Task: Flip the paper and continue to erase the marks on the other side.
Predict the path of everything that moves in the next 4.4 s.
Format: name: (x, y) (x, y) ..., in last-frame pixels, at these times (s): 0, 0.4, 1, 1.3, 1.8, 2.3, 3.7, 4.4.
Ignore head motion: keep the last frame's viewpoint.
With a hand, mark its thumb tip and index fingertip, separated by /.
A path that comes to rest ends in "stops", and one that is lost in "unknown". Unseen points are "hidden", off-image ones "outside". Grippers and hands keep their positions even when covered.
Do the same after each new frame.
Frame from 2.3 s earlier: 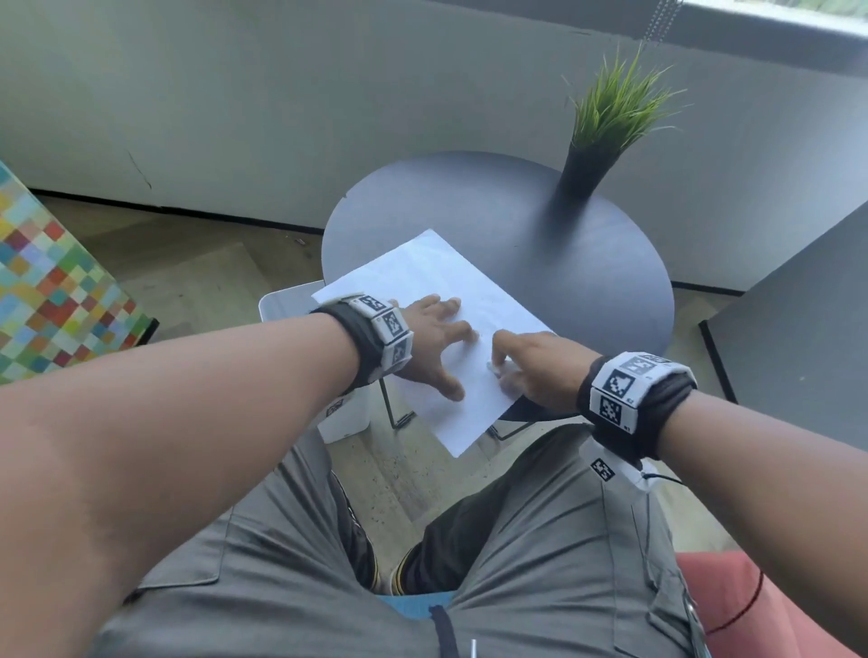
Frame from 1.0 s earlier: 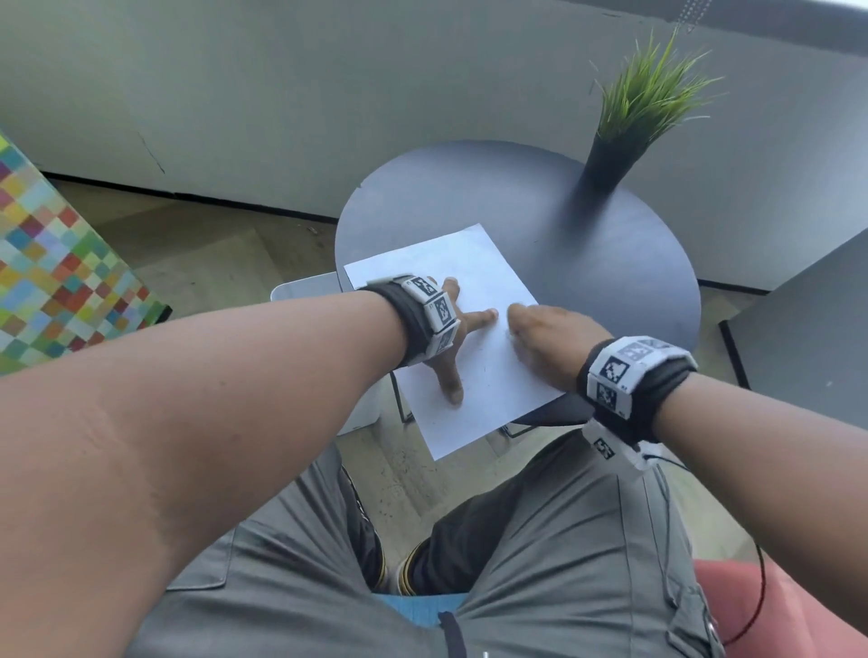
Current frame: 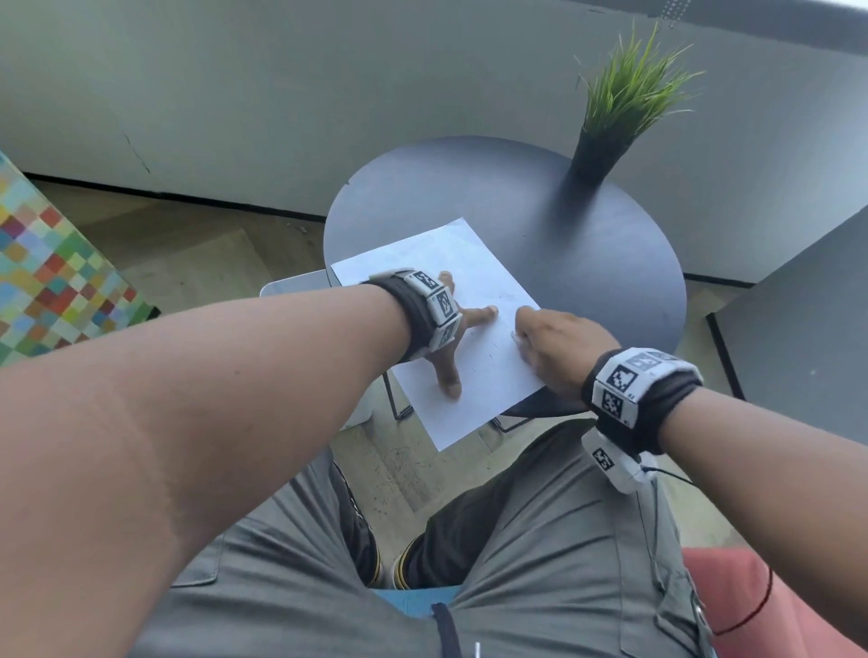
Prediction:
white sheet of paper: (448, 320) (448, 318) (449, 317) (450, 318) (449, 318) (449, 316) (471, 303) (471, 303)
right hand: (521, 338)/(532, 338) (504, 355)/(501, 347) (521, 353)/(537, 356) (516, 377)/(522, 372) (535, 338)/(548, 339) (507, 369)/(512, 361) (498, 377)/(500, 373) (480, 381)/(485, 377)

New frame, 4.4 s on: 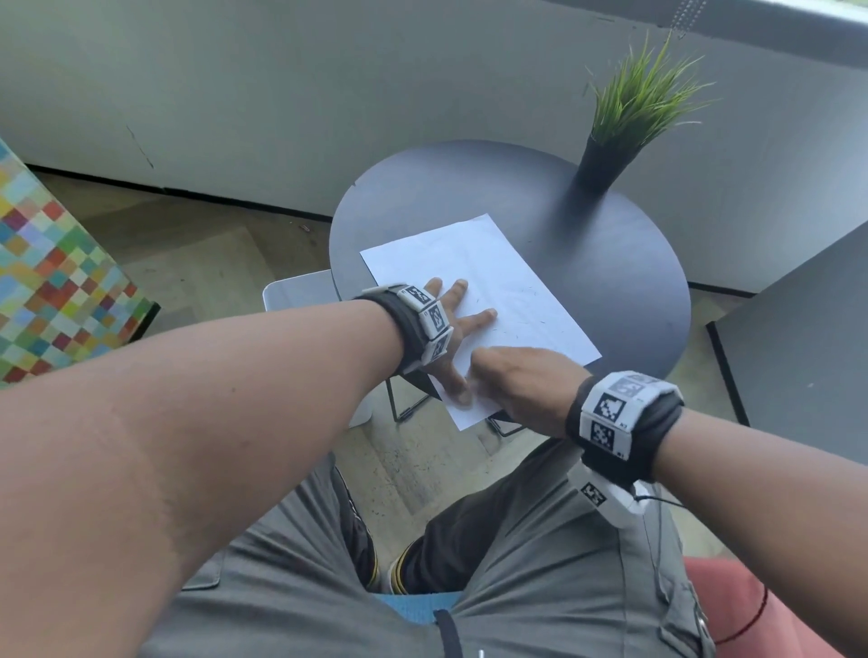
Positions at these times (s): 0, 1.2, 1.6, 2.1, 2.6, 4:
white sheet of paper: (477, 308) (461, 336) stops
left hand: (470, 406)/(492, 305) (465, 407)/(486, 306) (466, 406)/(486, 305) (463, 407)/(477, 298) stops
right hand: (485, 387)/(489, 383) (512, 357)/(515, 354) (520, 359)/(526, 355) (523, 330)/(536, 329) (487, 353)/(486, 345) (503, 347)/(510, 341)

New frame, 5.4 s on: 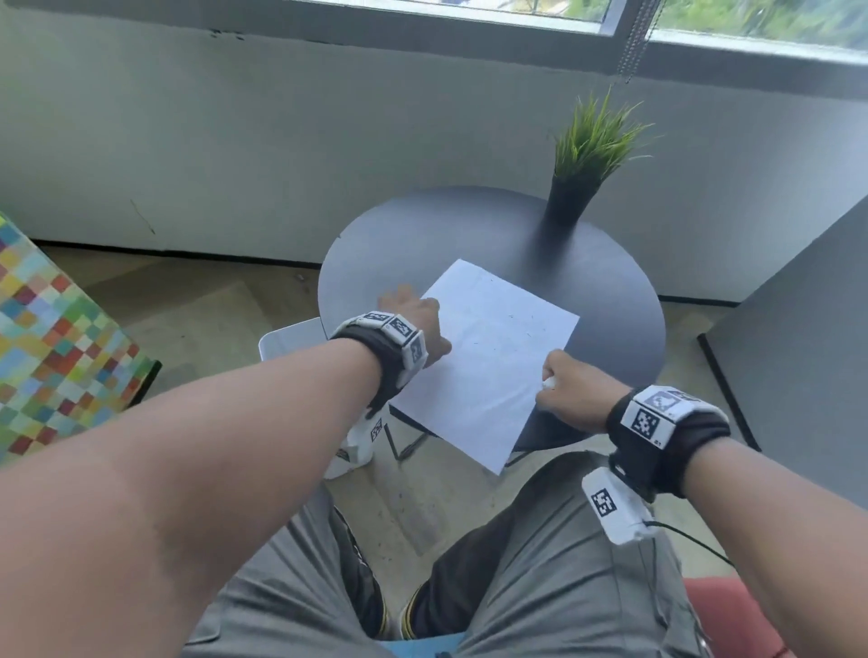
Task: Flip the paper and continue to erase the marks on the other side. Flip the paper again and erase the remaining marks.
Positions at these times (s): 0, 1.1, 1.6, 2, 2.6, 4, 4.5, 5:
white sheet of paper: (483, 357) (484, 324) (519, 184) (489, 250) (480, 379) stops
small white eraser: (548, 384) hidden (652, 226) (590, 275) (532, 320) hidden hidden (505, 339)
left hand: (445, 342)/(424, 326) (417, 309)/(423, 304) (418, 208)/(394, 212) (407, 287)/(404, 290) (416, 353)/(397, 296) (464, 423)/(461, 323) (466, 420)/(452, 318) (470, 421)/(478, 327)
right hand: (543, 392)/(550, 387) (557, 340)/(565, 316) (613, 228)/(623, 238) (571, 273)/(586, 291) (528, 335)/(529, 320) (494, 357)/(504, 353) (466, 346)/(469, 335) (511, 340)/(517, 337)

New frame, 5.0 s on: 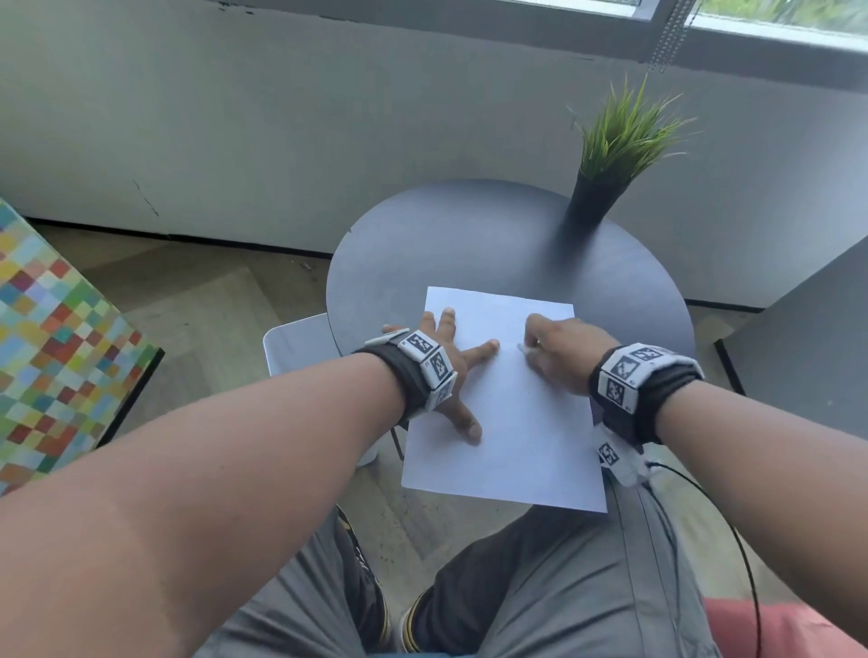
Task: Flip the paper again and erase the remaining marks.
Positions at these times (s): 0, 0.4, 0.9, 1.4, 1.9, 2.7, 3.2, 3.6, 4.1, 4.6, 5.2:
white sheet of paper: (502, 389) (502, 390) (502, 389) (501, 382) (501, 373) (509, 359) stops
small white eraser: (523, 349) hidden hidden hidden hidden hidden (528, 393) (517, 395) (504, 397) (507, 367) (511, 336)
right hand: (530, 351)/(537, 348) (525, 351)/(532, 346) (513, 402)/(509, 399) (520, 405)/(521, 402) (529, 407)/(531, 402) (512, 449)/(522, 444) (526, 385)/(541, 383) (507, 377)/(512, 369) (506, 397)/(508, 389) (560, 337)/(567, 337) (517, 335)/(522, 334)

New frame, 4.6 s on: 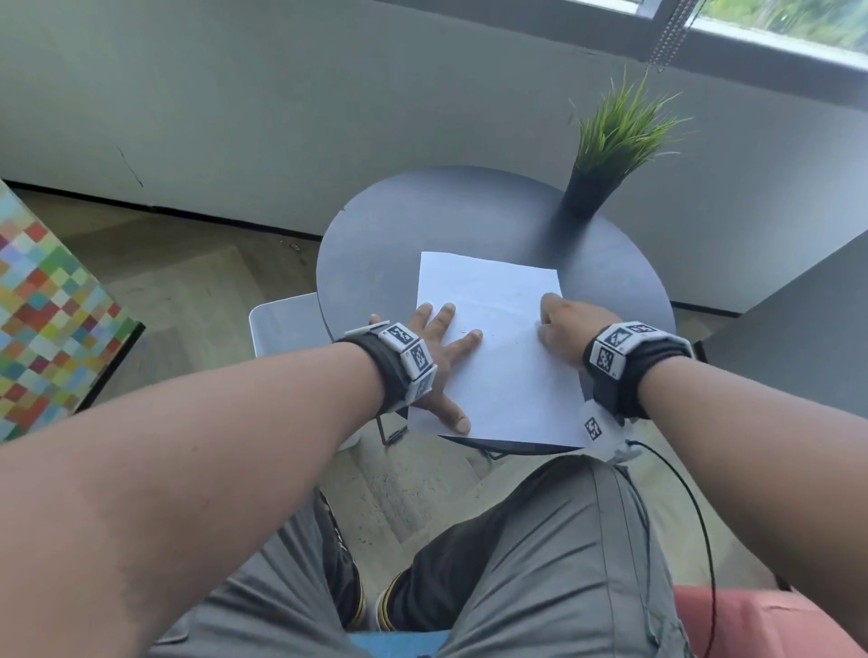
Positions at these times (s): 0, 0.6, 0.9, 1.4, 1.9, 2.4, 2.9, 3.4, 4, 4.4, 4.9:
white sheet of paper: (498, 345) (498, 342) (497, 342) (495, 346) (493, 345) (492, 345) (514, 228) (515, 194) (466, 322) (460, 341) (495, 280)
small white eraser: (495, 348) (500, 318) (497, 303) (546, 308) (603, 326) stops
left hand: (472, 429)/(478, 328) (470, 428)/(476, 327) (472, 427)/(484, 334) (472, 426)/(485, 343) (464, 332)/(444, 295) (441, 307)/(410, 290) (442, 210)/(452, 204) (456, 206)/(453, 201) (427, 316)/(404, 314) (417, 333)/(396, 321) (443, 273)/(435, 272)
right hand: (547, 324)/(554, 324) (505, 320)/(510, 320) (489, 310)/(487, 311) (551, 307)/(554, 306) (529, 379)/(556, 357) (561, 342)/(565, 330) (617, 248)/(651, 215) (590, 224)/(610, 250) (499, 271)/(498, 276) (540, 261)/(521, 272) (572, 255)/(582, 249)

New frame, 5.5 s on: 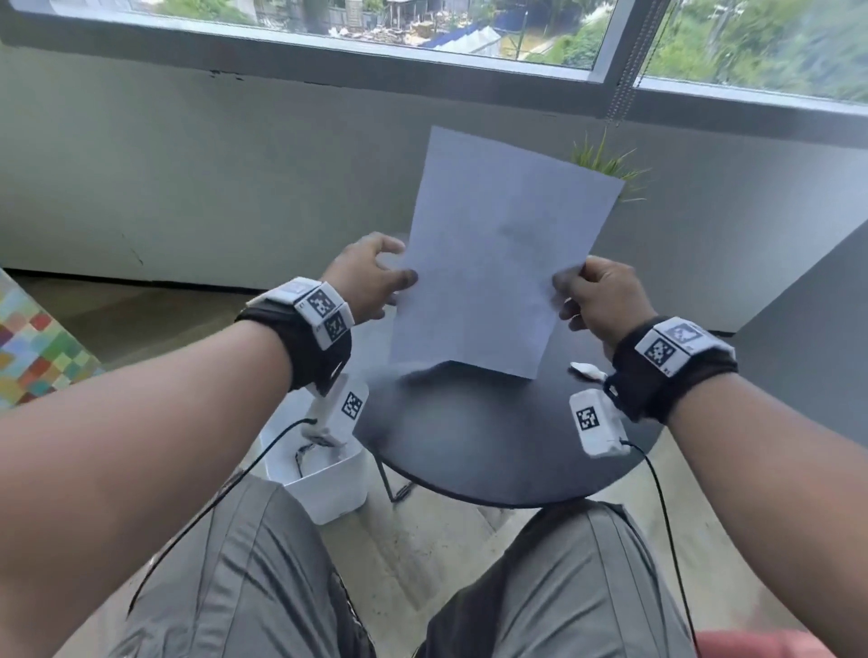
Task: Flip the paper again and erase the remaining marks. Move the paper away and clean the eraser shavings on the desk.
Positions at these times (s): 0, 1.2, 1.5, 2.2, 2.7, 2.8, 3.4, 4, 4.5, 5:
white sheet of paper: (492, 258) (458, 262) stops
small white eraser: (587, 370) (587, 370) (621, 377) (515, 287) (517, 294) stops
left hand: (417, 272)/(404, 252) (421, 315)/(413, 283) (440, 383)/(434, 338) (522, 356)/(496, 316) (484, 381)/(470, 366) (495, 367)/(468, 378) (422, 371)/(404, 338) (421, 395)/(400, 346) (446, 455)/(455, 420) (503, 414)/(486, 399)
right hand: (559, 278)/(557, 285) (598, 280)/(587, 278) (609, 401)/(621, 386) (517, 289)/(531, 281) (521, 351)/(515, 332) (513, 372)/(521, 349) (457, 396)/(443, 369) (458, 346)/(457, 313) (535, 353)/(531, 325) (509, 400)/(502, 373)

